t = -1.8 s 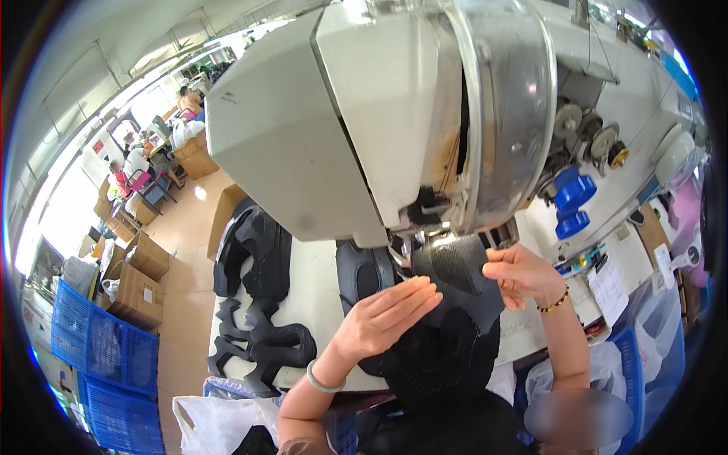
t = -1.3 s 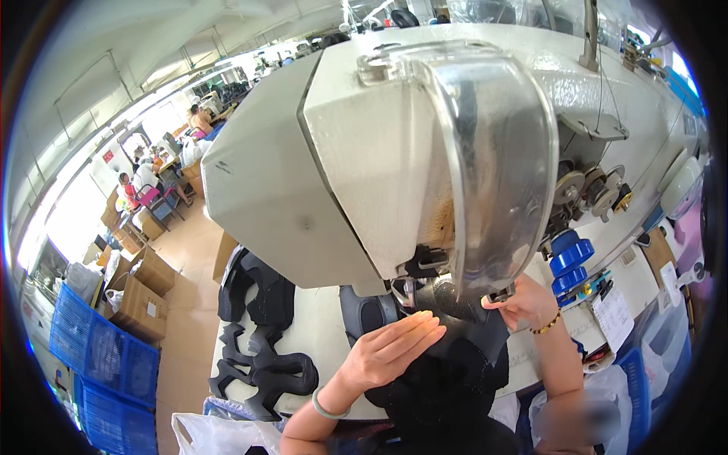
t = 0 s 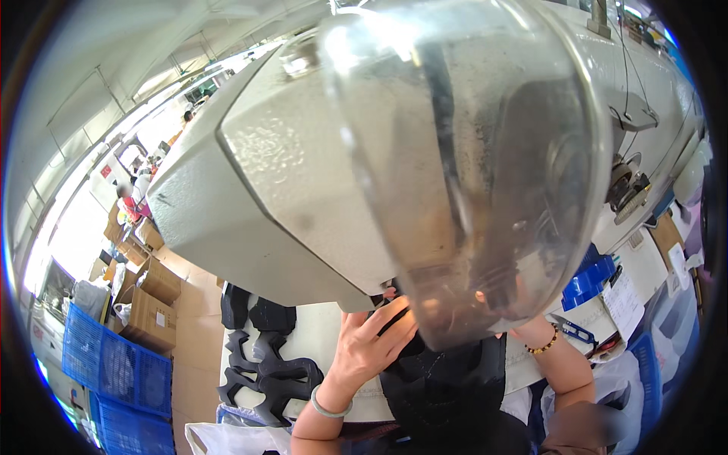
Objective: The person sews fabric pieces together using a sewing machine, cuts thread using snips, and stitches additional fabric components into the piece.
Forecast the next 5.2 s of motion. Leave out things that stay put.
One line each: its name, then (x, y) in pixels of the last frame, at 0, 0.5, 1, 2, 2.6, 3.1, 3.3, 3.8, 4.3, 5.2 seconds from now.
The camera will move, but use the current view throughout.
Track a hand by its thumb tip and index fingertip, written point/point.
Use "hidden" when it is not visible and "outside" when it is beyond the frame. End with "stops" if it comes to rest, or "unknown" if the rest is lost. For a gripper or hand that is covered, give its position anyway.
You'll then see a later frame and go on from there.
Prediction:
black shoe upper with gray overlay: (438, 353) (428, 330) (438, 328) (437, 314) (436, 309) (435, 294) (437, 292) (443, 294) (367, 303) (250, 305)
left hand: (412, 324)/(416, 311) (404, 315)/(404, 301) (436, 342)/(439, 321) (428, 310)/(424, 302) (419, 306)/(422, 293) (410, 295)/(407, 289) (411, 295)/(409, 288) (405, 288)/(403, 280) (353, 214)/(349, 195) (314, 294)/(299, 303)
right hand: (489, 307)/(474, 304) (470, 307)/(464, 316) (465, 305)/(460, 308) (484, 272)/(482, 247) (493, 309)/(485, 298) (480, 306)/(467, 295) (480, 306)/(469, 295) (485, 308)/(470, 301) (498, 268)/(494, 259) (433, 369)/(445, 326)

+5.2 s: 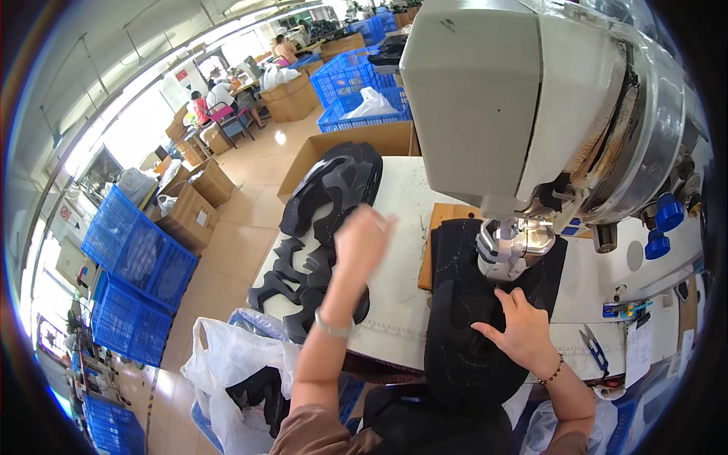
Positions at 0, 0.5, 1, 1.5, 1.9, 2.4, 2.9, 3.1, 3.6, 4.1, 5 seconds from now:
black mesh shoe upper: (483, 324) (476, 320) (511, 313) (521, 309) (522, 317) (528, 324) (530, 316) (532, 317) (521, 318) (521, 300) (511, 288)
left hand: (392, 220)/(372, 226) (424, 300)/(416, 276) (481, 298)/(503, 283) (490, 285)/(517, 268) (487, 284)/(520, 268) (490, 294)/(513, 284) (497, 302)/(518, 296) (490, 294)/(517, 287) (493, 277)/(505, 266) (493, 279)/(514, 258) (485, 262)/(500, 243)
right hand: (478, 328)/(503, 291) (482, 289)/(489, 291) (541, 261)/(540, 284) (547, 254)/(540, 259) (554, 264)/(546, 264) (538, 291)/(535, 279) (545, 287)/(537, 278) (542, 272)/(538, 266) (540, 276)/(543, 260) (541, 274)/(542, 258) (547, 289)/(539, 275)

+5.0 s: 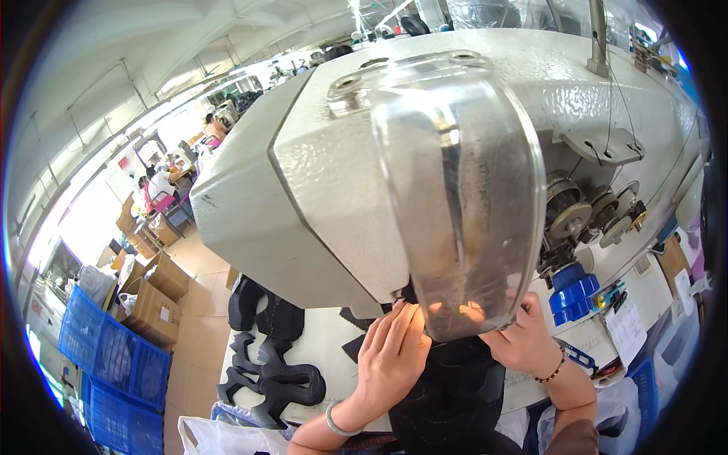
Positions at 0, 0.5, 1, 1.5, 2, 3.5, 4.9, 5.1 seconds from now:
black mesh shoe upper: (446, 347) (441, 329) (443, 331) (431, 345) (438, 330) (438, 322) (445, 345) (442, 344)
left hand: (412, 330)/(419, 311) (405, 322)/(413, 301) (403, 317)/(414, 297) (425, 367)/(414, 327) (416, 339)/(427, 312) (438, 332)/(446, 315) (416, 331)/(434, 324) (410, 330)/(432, 323)
right hand: (490, 331)/(476, 324) (481, 327)/(470, 320) (475, 334)/(465, 323) (440, 378)/(446, 327) (485, 322)/(459, 306) (483, 327)/(477, 318) (461, 337)/(457, 327) (454, 346)/(448, 349)

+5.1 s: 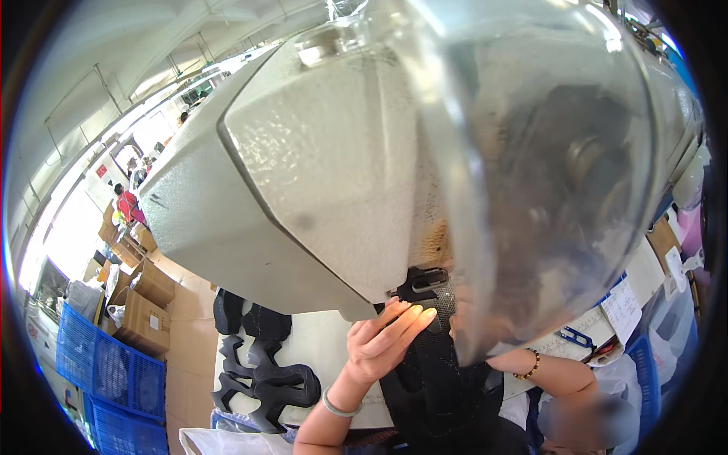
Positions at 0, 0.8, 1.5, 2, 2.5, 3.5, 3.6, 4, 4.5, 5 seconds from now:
black mesh shoe upper: (438, 336) (432, 344) (458, 338) (452, 372) (451, 376) (466, 376) (475, 374) (472, 375) (469, 363) (469, 326)
gray cut-out overlay piece: (279, 383) (279, 383) (279, 383) (279, 383) (260, 379) outside (439, 380) (458, 359) (464, 345) (453, 349)
left hand: (404, 323)/(426, 315) (398, 332)/(421, 309) (409, 346)/(417, 329) (276, 352)/(269, 352) (238, 363)/(243, 369) (403, 425)/(401, 407) (445, 392)/(440, 378) (453, 366)/(443, 364) (439, 355)/(436, 324) (415, 336)/(399, 326)
right hand: (451, 336)/(444, 339) (475, 302)/(466, 295) (570, 313)/(568, 295) (480, 434)/(467, 412) (465, 350)/(468, 309) (466, 339)/(464, 321) (466, 338)/(464, 320) (464, 339)/(462, 327) (482, 338)/(486, 317) (470, 363)/(488, 338)

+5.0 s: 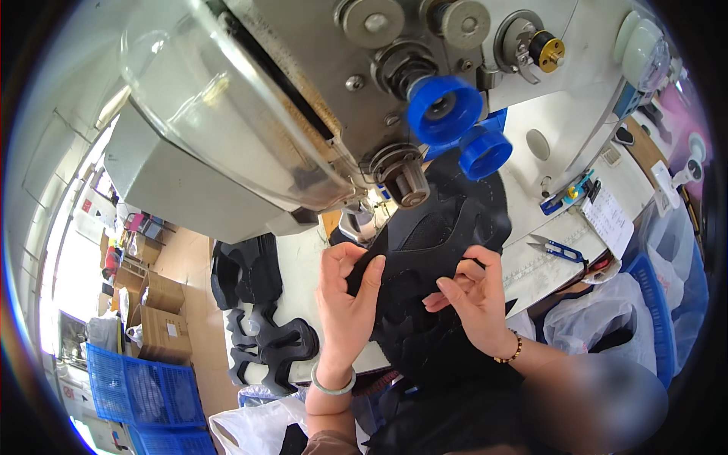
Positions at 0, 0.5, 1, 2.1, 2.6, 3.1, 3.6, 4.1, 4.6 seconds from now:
black mesh shoe upper: (432, 245) (426, 240) (425, 235) (412, 223) (413, 224) (415, 233) (415, 239) (411, 275) (438, 249)
gray cut-out overlay piece: (415, 267) (405, 272) (407, 269) (398, 252) (405, 238) (408, 241) (405, 233) (396, 269) (403, 283)
left hand: (377, 261)/(361, 253) (372, 261)/(359, 256) (372, 262)/(356, 257) (377, 248)/(372, 236) (384, 239)/(377, 228) (388, 241)/(380, 227) (388, 241)/(381, 230) (366, 247)/(355, 232) (375, 270)/(386, 234)
right hand: (443, 284)/(458, 256) (443, 275)/(455, 269) (442, 277)/(458, 270) (439, 260)/(436, 249) (440, 235)/(435, 218) (435, 230)/(431, 220) (442, 227)/(439, 215) (433, 233)/(431, 214) (435, 332)/(425, 307)

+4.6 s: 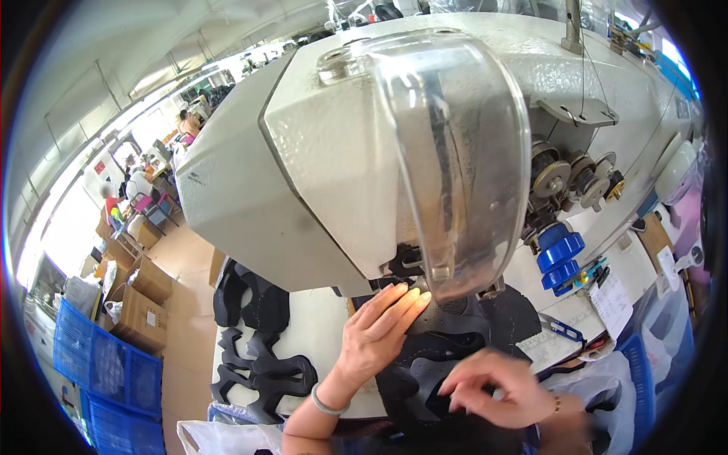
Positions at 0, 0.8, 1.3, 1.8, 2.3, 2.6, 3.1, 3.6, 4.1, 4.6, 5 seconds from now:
black mesh shoe upper: (466, 318) (460, 309) (458, 310) (460, 310) (455, 313) (456, 319) (454, 321) (441, 339) (431, 330) (429, 315) (428, 299)
gray cut-out overlay piece: (438, 347) (439, 319) (437, 321) (437, 319) (432, 322) (433, 322) (434, 313) (429, 328) (425, 322) (415, 313) (414, 304)
left hand: (402, 328)/(424, 298) (470, 362)/(465, 340) (468, 350)/(464, 350) (470, 351)/(455, 353) (403, 311)/(396, 333) (402, 314)/(394, 336) (394, 298)/(393, 319) (393, 284)/(386, 299) (426, 340)/(426, 302) (411, 321)/(408, 294) (401, 316)/(409, 298)
right hand: (455, 393)/(452, 370) (481, 330)/(493, 321) (478, 332)/(490, 323) (477, 331)/(471, 320) (482, 331)/(479, 320) (481, 332)/(476, 319) (475, 328)/(471, 312) (468, 322)/(461, 289) (441, 331)/(446, 302) (423, 312)/(424, 308) (420, 308)/(417, 306)

